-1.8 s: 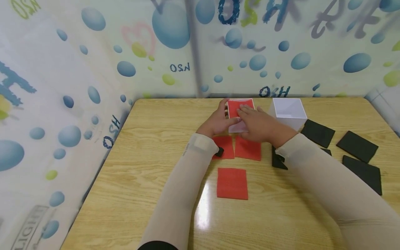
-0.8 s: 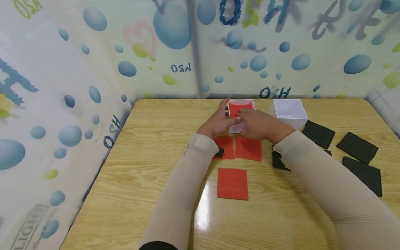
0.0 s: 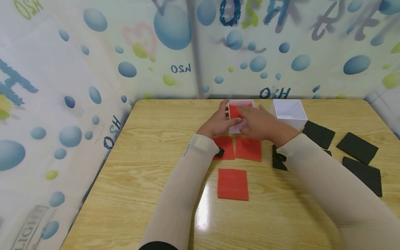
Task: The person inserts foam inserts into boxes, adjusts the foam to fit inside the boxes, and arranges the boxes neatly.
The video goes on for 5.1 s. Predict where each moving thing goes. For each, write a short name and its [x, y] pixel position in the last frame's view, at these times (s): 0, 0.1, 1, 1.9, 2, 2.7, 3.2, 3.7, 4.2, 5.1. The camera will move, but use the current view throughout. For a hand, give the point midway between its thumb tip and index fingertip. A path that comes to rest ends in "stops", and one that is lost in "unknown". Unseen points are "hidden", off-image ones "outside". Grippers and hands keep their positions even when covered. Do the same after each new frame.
right hand: [235, 119] [236, 117] [242, 156] [238, 178] [238, 179] [237, 183] [238, 187] [238, 185] [239, 183] [238, 177]

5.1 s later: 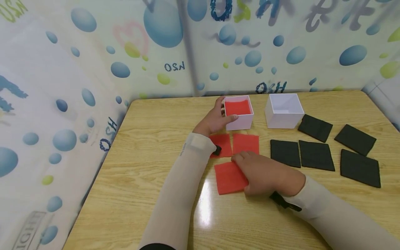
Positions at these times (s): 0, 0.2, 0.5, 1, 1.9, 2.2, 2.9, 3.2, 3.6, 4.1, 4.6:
red foam square: [231, 177] [232, 176] [232, 174] [235, 169] [243, 146] [245, 138] [243, 118] [241, 113] [239, 106] stops
right hand: [236, 174] [236, 172] [234, 170] [238, 163] [249, 142] [251, 135] [248, 116] [246, 110] [244, 102] [243, 101] [241, 102]

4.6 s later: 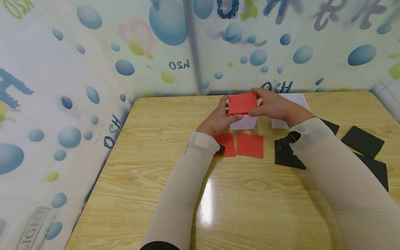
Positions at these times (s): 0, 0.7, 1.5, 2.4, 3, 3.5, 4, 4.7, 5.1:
right hand: [246, 101] [248, 100] [245, 104] [244, 112] [243, 116] [242, 114] [238, 114] [234, 114] [233, 115]

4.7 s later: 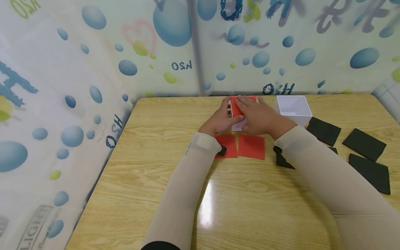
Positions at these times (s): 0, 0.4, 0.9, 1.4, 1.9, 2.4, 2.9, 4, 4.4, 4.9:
right hand: [236, 115] [234, 116] [237, 119] [237, 119] [237, 120] [240, 120] [242, 117] [254, 126] [260, 129] [259, 138]

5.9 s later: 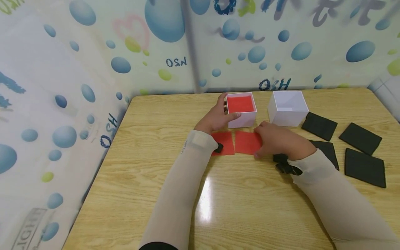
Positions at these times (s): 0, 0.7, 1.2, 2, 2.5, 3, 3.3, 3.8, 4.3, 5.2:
red foam square: [248, 143] [248, 143] [248, 142] [250, 138] [253, 136] [255, 129] [253, 119] [250, 110] [246, 98] [241, 102]
right hand: [250, 146] [252, 147] [252, 145] [250, 138] [252, 131] [255, 125] [254, 115] [253, 105] [249, 93] [243, 97]

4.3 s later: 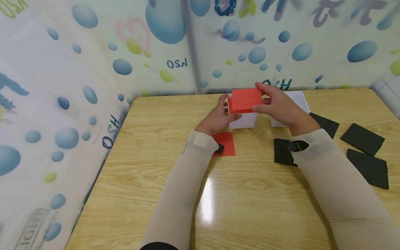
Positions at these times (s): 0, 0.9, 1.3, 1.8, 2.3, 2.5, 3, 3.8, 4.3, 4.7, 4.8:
red foam square: [247, 99] [242, 103] stops
right hand: [250, 94] [243, 98] [243, 102] [241, 110] [238, 116] [234, 117] [235, 119] stops

